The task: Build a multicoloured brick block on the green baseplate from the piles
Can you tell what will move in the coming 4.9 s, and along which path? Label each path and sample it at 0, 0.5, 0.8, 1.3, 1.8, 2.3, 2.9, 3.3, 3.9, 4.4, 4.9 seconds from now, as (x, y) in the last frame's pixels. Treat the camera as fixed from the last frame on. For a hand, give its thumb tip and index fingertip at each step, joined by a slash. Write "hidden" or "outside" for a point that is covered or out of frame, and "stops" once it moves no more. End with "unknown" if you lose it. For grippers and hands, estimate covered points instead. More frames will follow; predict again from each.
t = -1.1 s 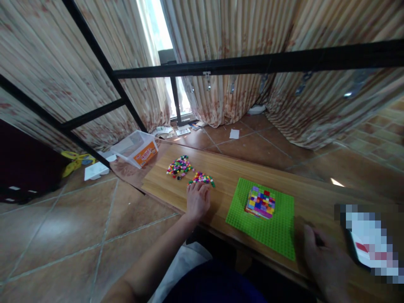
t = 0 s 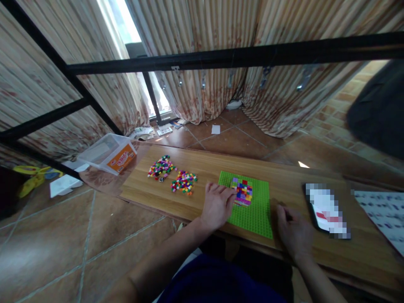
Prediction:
small red brick: (234, 191) (245, 193) (246, 193) (243, 192) (241, 191) (239, 190) (239, 190) (239, 190) (239, 190) (239, 190) hidden
left hand: (234, 196)/(236, 196) (245, 194)/(246, 196) (246, 194)/(246, 197) (246, 201)/(246, 197) (244, 201)/(246, 196) (240, 202)/(243, 194) (206, 203)/(209, 200) (190, 197)/(191, 193) (191, 192)/(193, 194) (195, 191)/(197, 193) (236, 196)/(239, 196)

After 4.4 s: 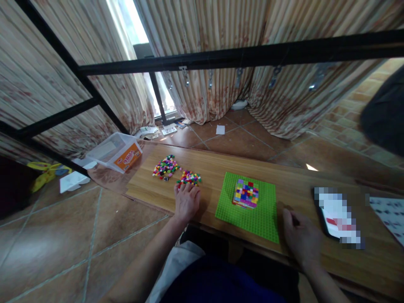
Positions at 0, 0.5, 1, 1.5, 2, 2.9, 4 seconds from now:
left hand: (199, 191)/(201, 193) (242, 197)/(245, 198) (248, 197)/(249, 198) (247, 195)/(250, 197) (246, 195)/(249, 197) (243, 199)/(249, 192) (246, 209)/(249, 198)

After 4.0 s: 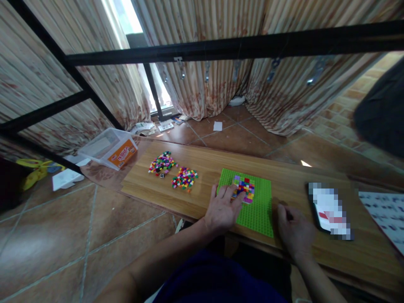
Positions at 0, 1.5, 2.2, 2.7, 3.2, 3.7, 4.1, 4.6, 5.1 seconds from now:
left hand: (242, 206)/(245, 194) (192, 195)/(195, 188) (193, 193)/(195, 194) (241, 195)/(242, 192) (243, 193)/(244, 190) (239, 194)/(238, 191) (242, 194)/(245, 193) stops

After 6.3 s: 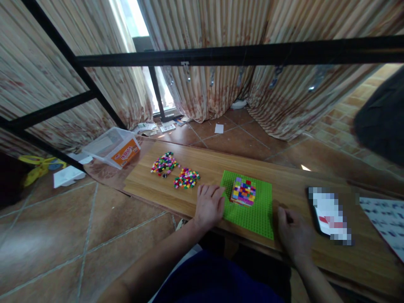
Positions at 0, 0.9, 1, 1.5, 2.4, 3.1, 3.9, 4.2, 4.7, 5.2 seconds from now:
left hand: (222, 198)/(226, 190) (192, 187)/(193, 186) (192, 187)/(193, 187) (209, 191)/(208, 191) (237, 194)/(243, 189) (239, 193)/(243, 187) (238, 196)/(239, 196) (239, 198)/(240, 196) (218, 196)/(222, 190) (192, 187)/(192, 187)

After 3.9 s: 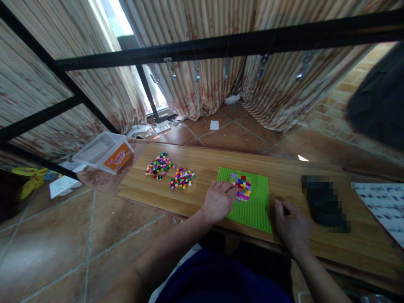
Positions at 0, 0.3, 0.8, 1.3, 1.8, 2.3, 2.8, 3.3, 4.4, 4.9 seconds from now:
small white brick: hidden hidden hidden hidden hidden (219, 190) (231, 188) (233, 188) stops
left hand: (235, 193)/(236, 193) (235, 195)/(236, 192) (214, 194)/(218, 188) (189, 187)/(188, 187) (191, 186)/(191, 188) (219, 193)/(223, 194) (231, 191)/(233, 188) (232, 189)/(236, 192) (236, 187)/(232, 184) (235, 187)/(232, 183)

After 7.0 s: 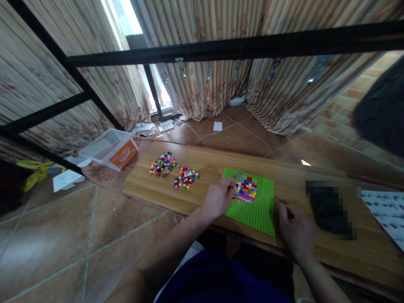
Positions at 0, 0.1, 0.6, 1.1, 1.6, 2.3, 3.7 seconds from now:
left hand: (233, 189)/(237, 187) (233, 189)/(237, 186) (232, 189)/(237, 181) (232, 189)/(237, 181) (235, 182)/(234, 180) (238, 185)/(238, 182) (197, 180)/(199, 182)

